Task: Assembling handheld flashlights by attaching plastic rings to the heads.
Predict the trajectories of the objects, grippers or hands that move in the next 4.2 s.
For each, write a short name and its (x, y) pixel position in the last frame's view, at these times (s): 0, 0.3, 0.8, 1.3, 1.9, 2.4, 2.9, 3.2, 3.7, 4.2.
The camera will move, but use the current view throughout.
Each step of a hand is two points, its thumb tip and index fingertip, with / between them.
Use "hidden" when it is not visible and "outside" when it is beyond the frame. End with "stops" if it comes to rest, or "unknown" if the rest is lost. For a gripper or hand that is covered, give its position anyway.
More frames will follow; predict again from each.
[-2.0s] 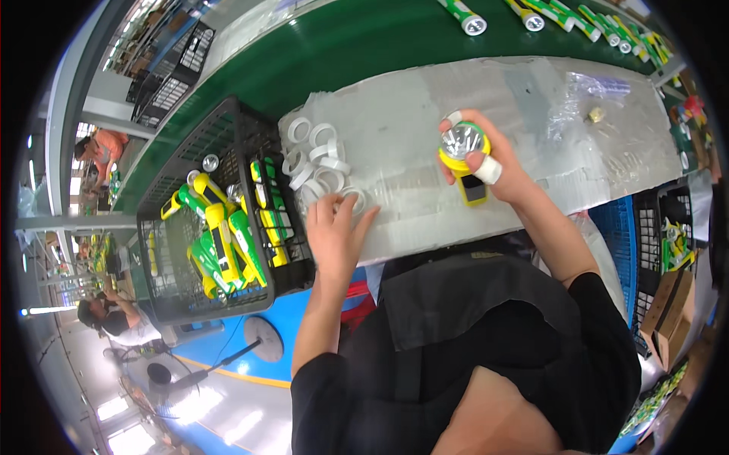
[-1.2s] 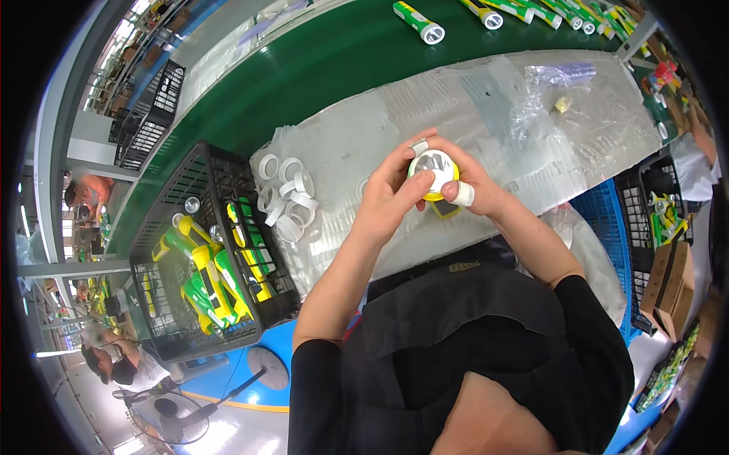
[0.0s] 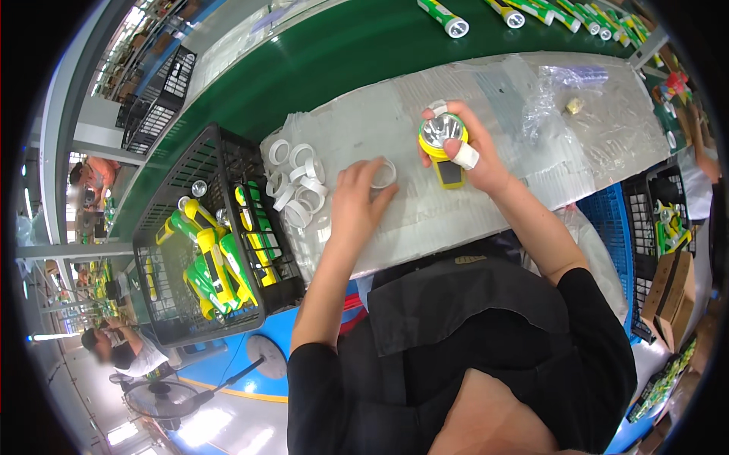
yellow and green flashlight: (445, 150) (446, 155) (453, 163) (465, 157) (465, 158) (464, 159) (462, 159) (459, 158) (464, 235) outside
white plastic ring: (382, 173) (389, 120) (431, 124) (478, 121) (476, 116) (472, 120) (470, 118) (463, 118) (474, 211) outside
left hand: (393, 190)/(382, 159) (401, 144)/(373, 104) (442, 158)/(434, 126) (474, 156)/(472, 121) (479, 146)/(478, 116) (479, 145)/(477, 114) (479, 148)/(475, 118) (470, 146)/(464, 116) (466, 229)/(454, 178) (408, 2)/outside
right hand: (447, 138)/(428, 114) (436, 145)/(423, 118) (438, 139)/(425, 104) (495, 143)/(480, 110) (473, 124)/(502, 104) (467, 125)/(490, 97) (460, 129)/(489, 96) (453, 135)/(477, 101) (446, 278)/(420, 257) (568, 107)/(573, 90)

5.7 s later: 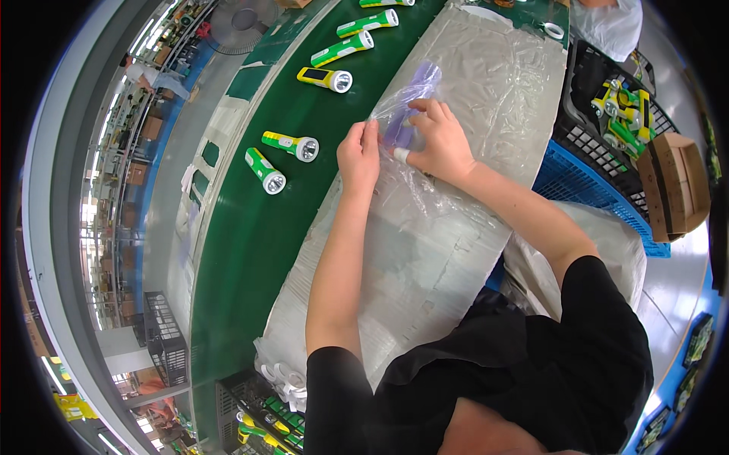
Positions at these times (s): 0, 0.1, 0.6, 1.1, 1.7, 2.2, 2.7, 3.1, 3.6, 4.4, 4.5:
clear plastic bag: (408, 123) (407, 122) (400, 120) (401, 121) (404, 121) (405, 118) (406, 116) (407, 117) (409, 122) (425, 119) (425, 119)
stack of clear lenses: (401, 132) (399, 132) (397, 130) (406, 127) (408, 129) (409, 125) (414, 126) (415, 127) (416, 130) (435, 126) (436, 126)
left hand: (377, 123)/(378, 130) (374, 121)/(378, 129) (370, 120)/(375, 128) (370, 117)/(380, 125) (373, 113)/(385, 121) (377, 115)/(386, 123) (377, 112)/(388, 118) (381, 114)/(390, 121) (384, 116)/(391, 123) (403, 124)/(398, 125) (403, 125)/(399, 125)
right hand: (403, 145)/(412, 115) (403, 148)/(410, 114) (402, 149)/(410, 113) (416, 152)/(419, 117) (418, 151)/(416, 109) (413, 147)/(422, 105) (417, 149)/(427, 110) (418, 150)/(426, 108) (414, 156)/(424, 111) (428, 151)/(441, 104) (429, 151)/(441, 104)

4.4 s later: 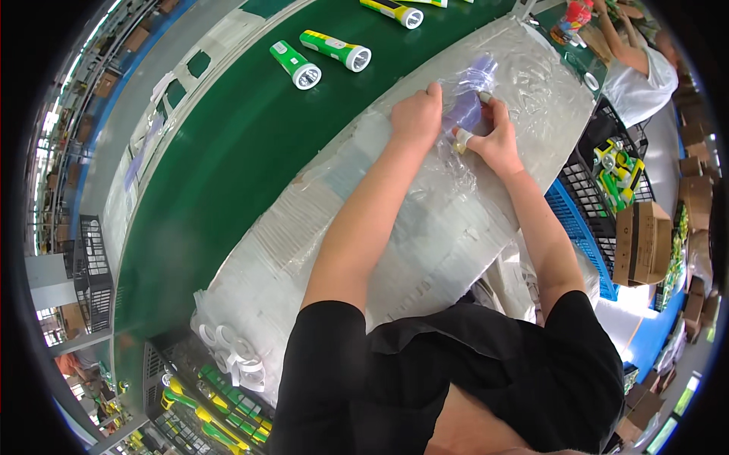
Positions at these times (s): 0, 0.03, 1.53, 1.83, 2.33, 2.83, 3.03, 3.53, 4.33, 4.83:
stack of clear lenses: (464, 111) (464, 112) (486, 110) (512, 129) (408, 252) (391, 261) (395, 254) (394, 252) (342, 344) (342, 344)
yellow and green flashlight: hidden hidden hidden hidden hidden hidden hidden hidden (244, 409) (229, 394)
yellow and green flashlight: hidden hidden hidden hidden hidden hidden hidden hidden (223, 415) (222, 399)
left hand: (435, 96)/(429, 95) (434, 98)/(430, 96) (434, 106)/(432, 101) (437, 101)/(427, 91) (422, 281)/(419, 220) (389, 253)/(378, 223) (392, 256)/(377, 220) (399, 266)/(385, 224) (227, 413)/(210, 416) (239, 402)/(219, 397)
right hand: (455, 131)/(481, 95) (455, 131)/(481, 94) (488, 126)/(496, 100) (532, 143)/(516, 111) (404, 253)/(399, 190) (406, 226)/(387, 204) (408, 217)/(394, 198) (420, 203)/(412, 182) (444, 164)/(434, 141) (297, 288)/(281, 281)

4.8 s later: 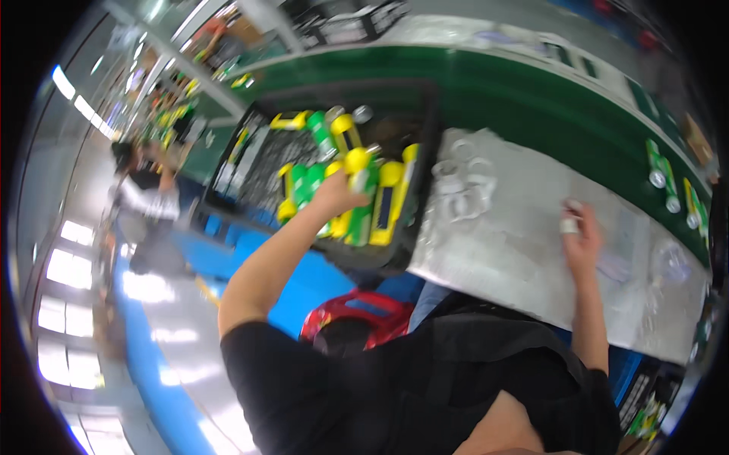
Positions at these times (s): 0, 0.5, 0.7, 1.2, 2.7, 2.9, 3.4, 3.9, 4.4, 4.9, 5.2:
yellow and green flashlight: (362, 188) (537, 189) (589, 212) (579, 277) (577, 304) (576, 300) (564, 300) (558, 234) (564, 227) (554, 237) (558, 242)
yellow and green flashlight: (350, 182) (520, 157) (557, 169) (546, 180) stops
white plastic ring: hidden hidden hidden hidden hidden hidden hidden hidden (548, 143) (579, 207) (574, 218)
clear round lens: hidden hidden hidden hidden (557, 236) (553, 230) (560, 275) (555, 210) (552, 204) (552, 203) (561, 211)
left hand: (368, 201)/(348, 178) (546, 182)/(544, 150) (581, 188)/(560, 162) (586, 191)/(580, 165) (553, 251)/(564, 223) (551, 242)/(559, 216) (554, 278)/(570, 263) (492, 138)/(478, 114) (511, 139)/(506, 126) (552, 231)/(560, 208) (554, 238)/(565, 213)
right hand: (569, 216)/(568, 202) (560, 165)/(538, 152) (605, 192)/(597, 176) (603, 250)/(574, 232) (583, 281)/(573, 266) (581, 277)/(569, 261) (555, 278)/(546, 256) (549, 211)/(547, 193) (544, 206)/(545, 187) (549, 217)/(550, 187) (572, 229)/(577, 179)

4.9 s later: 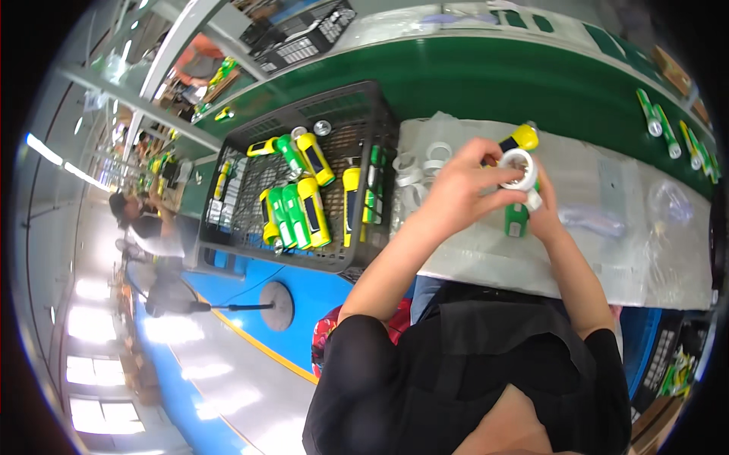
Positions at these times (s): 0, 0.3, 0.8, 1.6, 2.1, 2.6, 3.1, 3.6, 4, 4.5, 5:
yellow and green flashlight: (517, 207) (514, 213) (533, 211) (536, 215) (529, 218) (541, 266) (586, 94) (623, 117) stops
yellow and green flashlight: (516, 141) (516, 141) (516, 141) (516, 141) (516, 141) (516, 141) (512, 144) (539, 173) (537, 253) (543, 271) (569, 272)
white plastic ring: (517, 169) (519, 181) (547, 186) (553, 184) (546, 183) (582, 239) (615, 107) (629, 131) stops
clear round lens: (517, 172) (522, 178) (543, 183) (552, 181) hidden hidden hidden hidden hidden hidden hidden
left hand: (517, 202)/(519, 175) (520, 208)/(526, 179) (544, 214)/(540, 183) (552, 208)/(553, 183) (548, 203)/(547, 179) (547, 309)/(568, 279) (512, 165)/(498, 125) (536, 203)/(524, 171) (519, 165)/(540, 180) (543, 241)/(558, 226) (537, 220)/(540, 190)
right hand: (515, 188)/(513, 156) (538, 195)/(535, 141) (554, 205)/(544, 173) (541, 201)/(562, 171) (546, 191)/(565, 168) (571, 253)/(566, 212) (613, 98)/(617, 98) (541, 159)/(535, 159) (529, 240)/(515, 217) (546, 237)/(536, 219) (581, 238)/(563, 225)

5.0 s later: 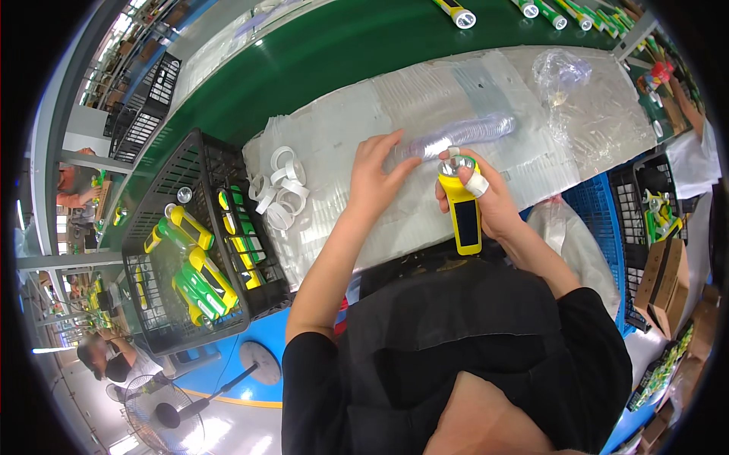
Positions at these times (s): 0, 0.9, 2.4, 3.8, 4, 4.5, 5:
yellow and green flashlight: (464, 207) (383, 178) (383, 163) (393, 172) (389, 175) (380, 170) (364, 140)
white plastic ring: hidden hidden (379, 120) (398, 123) (398, 126) (400, 131) (387, 104)
clear round lens: (409, 149) (377, 144) (379, 121) hidden (398, 126) hidden hidden
left hand: (415, 165)/(402, 134) (321, 133)/(298, 111) (395, 154)/(378, 121) (413, 151)/(395, 125) (414, 151)/(397, 128) (415, 152)/(395, 118) (394, 173)/(360, 117)
right hand: (464, 162)/(441, 157) (372, 153)/(357, 138) (397, 133)/(379, 96) (405, 131)/(415, 95) (394, 163)/(393, 113) (398, 140)/(385, 109) (376, 94)/(367, 92)

